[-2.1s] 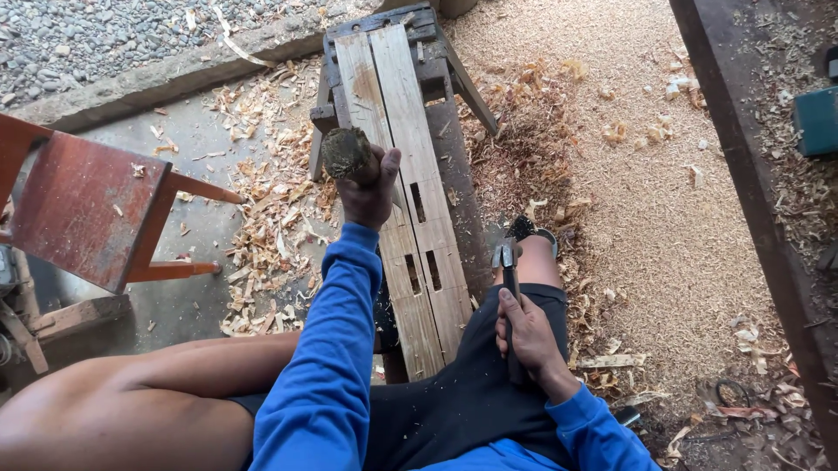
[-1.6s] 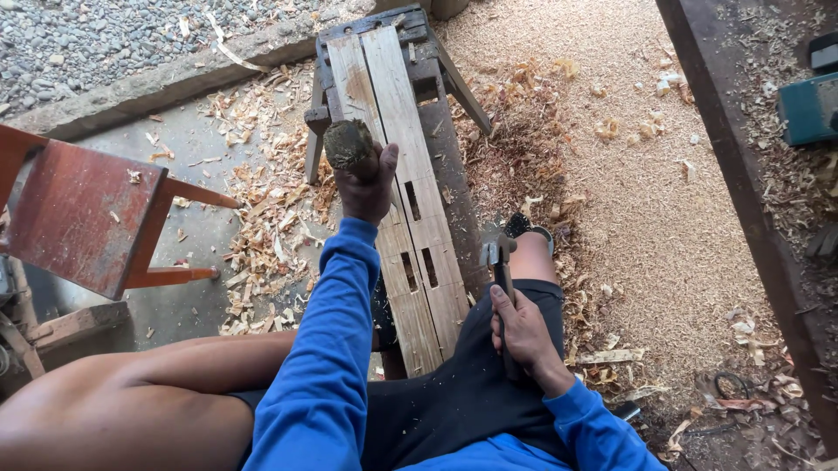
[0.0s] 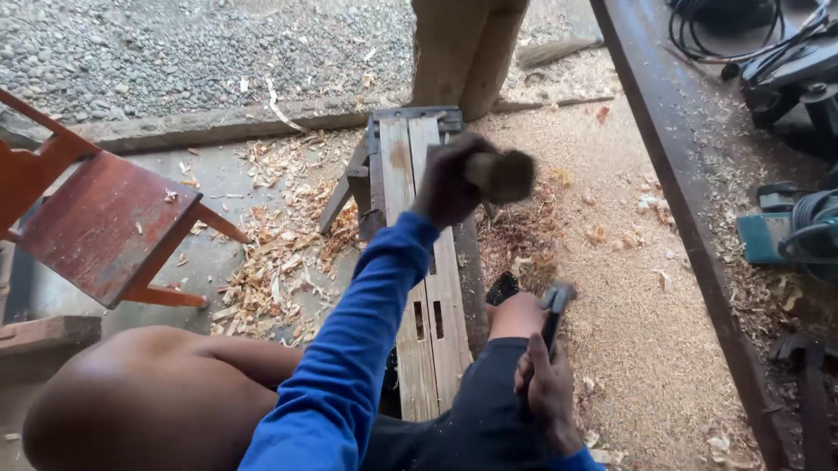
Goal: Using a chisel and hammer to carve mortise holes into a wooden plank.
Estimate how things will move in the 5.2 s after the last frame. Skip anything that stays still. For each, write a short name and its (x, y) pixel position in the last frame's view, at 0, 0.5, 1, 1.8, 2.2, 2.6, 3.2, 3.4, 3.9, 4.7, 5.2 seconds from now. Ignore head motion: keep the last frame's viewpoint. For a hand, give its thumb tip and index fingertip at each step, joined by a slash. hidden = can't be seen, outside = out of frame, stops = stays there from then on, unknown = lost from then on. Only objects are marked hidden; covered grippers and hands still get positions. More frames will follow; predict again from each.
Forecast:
wide chisel with thick mushroomed wooden handle: (482, 171) (484, 295) (470, 292) stops
narrow chisel with dark handle: hidden hidden (369, 234) (364, 185) (249, 12) (297, 39) (386, 227) (398, 230) (403, 230) (414, 231) (414, 232)
claw hammer: (545, 340) (563, 363) (574, 378) (567, 365) (561, 338) (533, 351) (498, 320) (488, 303) (473, 295) (471, 104) (463, 67)
left hand: (497, 181)/(501, 157) (485, 282)/(486, 283) (393, 230)/(369, 225) (373, 177)/(347, 170) (287, 33)/outside (335, 52)/outside (403, 231)/(394, 216) (421, 232)/(409, 218) (422, 229)/(415, 221) (429, 234)/(428, 215) (429, 238)/(425, 230)

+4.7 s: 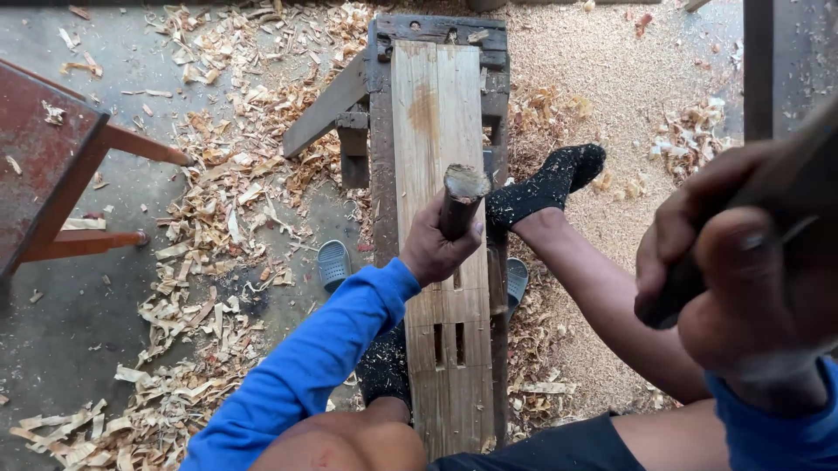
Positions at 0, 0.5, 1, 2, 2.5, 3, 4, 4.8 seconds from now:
narrow chisel with dark handle: (456, 216) (451, 209) (446, 207) (454, 229) (437, 233) (431, 242) (440, 207) (440, 230)
claw hammer: (759, 209) (750, 90) (526, 80) (547, 353) (660, 268) (490, 208) (597, 36) (583, 358)
left hand: (478, 225)/(478, 195) (472, 222)/(466, 208) (470, 211)/(462, 201) (481, 234)/(475, 217) (467, 235)/(457, 230) (460, 243)/(454, 234) (464, 196)/(453, 191) (477, 238)/(465, 237)
right hand: (735, 228)/(691, 196) (796, 32)/(696, 86) (522, 124)/(532, 130) (534, 368)/(525, 349) (648, 316)/(639, 269) (488, 249)/(518, 214) (568, 36)/(573, 68) (574, 356)/(564, 361)

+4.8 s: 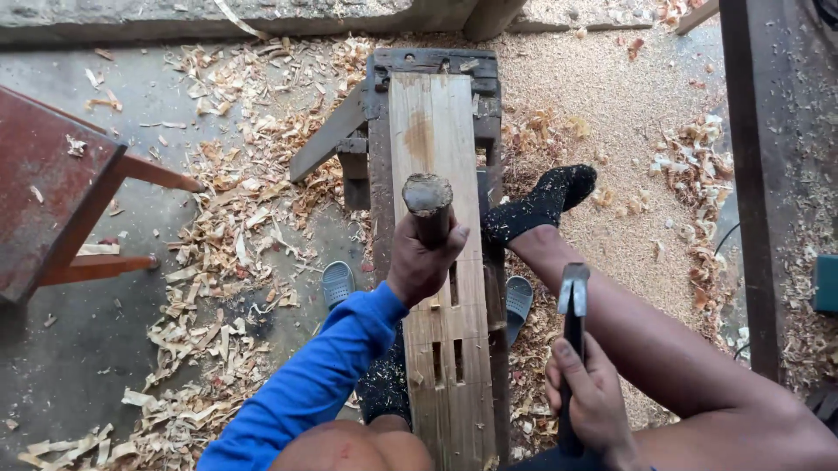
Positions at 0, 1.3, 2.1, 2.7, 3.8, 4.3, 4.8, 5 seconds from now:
narrow chisel with dark handle: (431, 225) (417, 239) (434, 217) (432, 213) (464, 252) (432, 210) stops
claw hammer: (572, 347) (506, 205) (596, 96) (642, 43) (571, 262) (488, 164) (476, 136) (551, 10)
left hand: (466, 232)/(455, 232) (446, 247)/(443, 240) (458, 215)/(448, 210) (457, 209)/(447, 205) (493, 262)/(496, 244) (459, 209)/(448, 206) (453, 206)/(441, 203) (456, 202)/(444, 198)
right hand: (563, 345)/(555, 350) (497, 269)/(516, 224) (579, 165)/(581, 158) (585, 53)/(573, 67) (558, 279)/(555, 257) (468, 177)/(488, 161) (463, 155)/(484, 149) outside

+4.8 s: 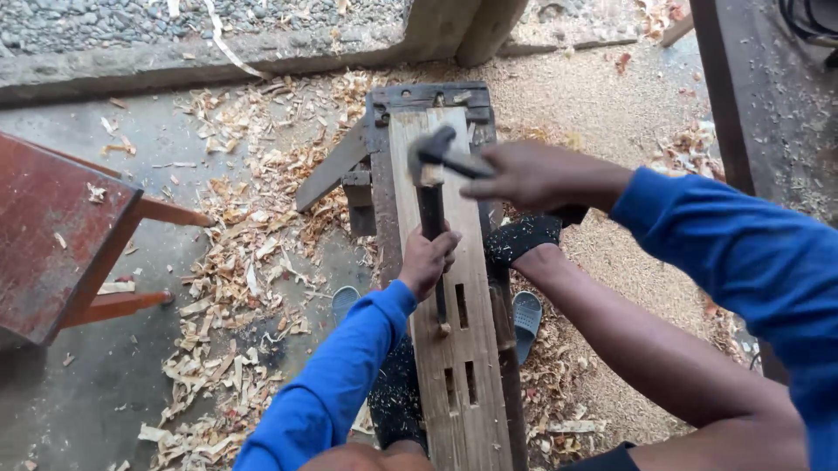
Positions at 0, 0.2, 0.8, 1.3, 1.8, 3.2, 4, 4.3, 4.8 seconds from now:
narrow chisel with dark handle: (435, 239) (438, 240) (435, 247) (422, 312) (418, 315) (442, 327) (340, 278) (422, 314) (449, 317)
claw hammer: (478, 170) (545, 54) (473, 213) (600, 345) (575, 350) (562, 355) (562, 352) (561, 350) (555, 356)
left hand: (459, 235)/(447, 233) (462, 231)/(450, 227) (457, 243)/(449, 243) (443, 344)/(436, 311) (418, 339)/(421, 322) (438, 331)/(443, 319) (372, 258)/(362, 265) (455, 302)/(436, 307) (481, 317)/(447, 290)
right hand: (467, 189)/(487, 182) (519, 7)/(519, 39) (457, 225)/(484, 222) (580, 344)/(579, 342) (561, 346)/(555, 344) (548, 345)/(546, 355) (546, 345)/(543, 353) (545, 343)/(545, 354) (539, 352)/(538, 358)

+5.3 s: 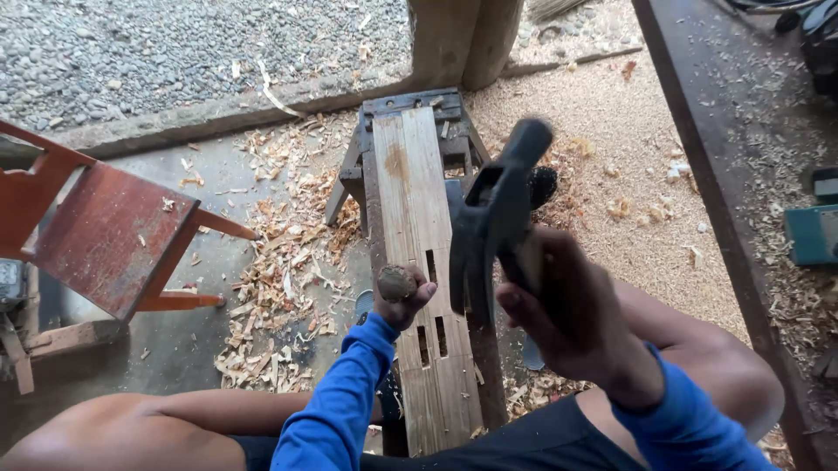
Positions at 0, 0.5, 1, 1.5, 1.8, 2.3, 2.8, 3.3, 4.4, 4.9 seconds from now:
narrow chisel with dark handle: (398, 288) (408, 288) (405, 194) (384, 294) (392, 320) (363, 224) (396, 218) (402, 221) stops
claw hammer: (513, 249) (497, 313) (509, 311) (521, 338) (524, 342) (519, 340) (506, 340) (498, 297) (432, 105) (427, 126)
left hand: (433, 288)/(421, 295) (440, 305)/(436, 281) (426, 178)/(421, 184) (435, 299)/(425, 280) (420, 330)/(423, 323) (357, 168)/(351, 183) (424, 184)/(415, 207) (431, 199)/(419, 205) (423, 184)/(419, 197) (420, 181)/(415, 191)
right hand: (504, 282)/(507, 247) (437, 341)/(456, 312) (496, 309)/(495, 313) (511, 324)/(510, 341) (514, 330)/(512, 348) (507, 327)/(507, 347) (493, 331)/(493, 344) (489, 308)/(491, 314) (422, 130)/(450, 130) (420, 137)/(448, 155)

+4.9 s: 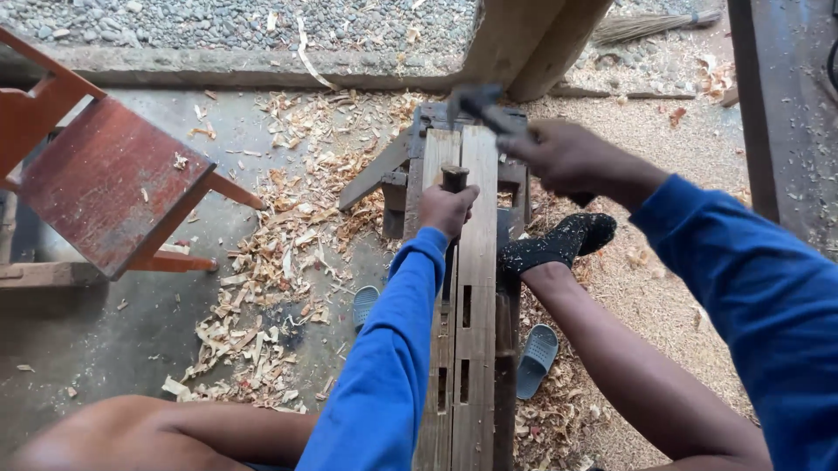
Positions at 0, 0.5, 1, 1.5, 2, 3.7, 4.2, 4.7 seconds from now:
narrow chisel with dark handle: (452, 220) (450, 221) (470, 258) (419, 324) (500, 299) (236, 463) outside (471, 371)
claw hammer: (513, 133) (498, 155) (524, 221) (601, 357) (613, 368) hidden (594, 414) (595, 410)
left hand: (477, 185)/(468, 193) (474, 189)/(465, 195) (501, 261)/(489, 258) (459, 337)/(457, 316) (510, 304)/(529, 288) (254, 443)/(222, 439) outside (478, 407)/(485, 402)
right hand: (504, 144)/(528, 168) (493, 166)/(518, 184) (520, 230)/(529, 252) (598, 353)/(583, 369) (614, 355)/(595, 376) unknown

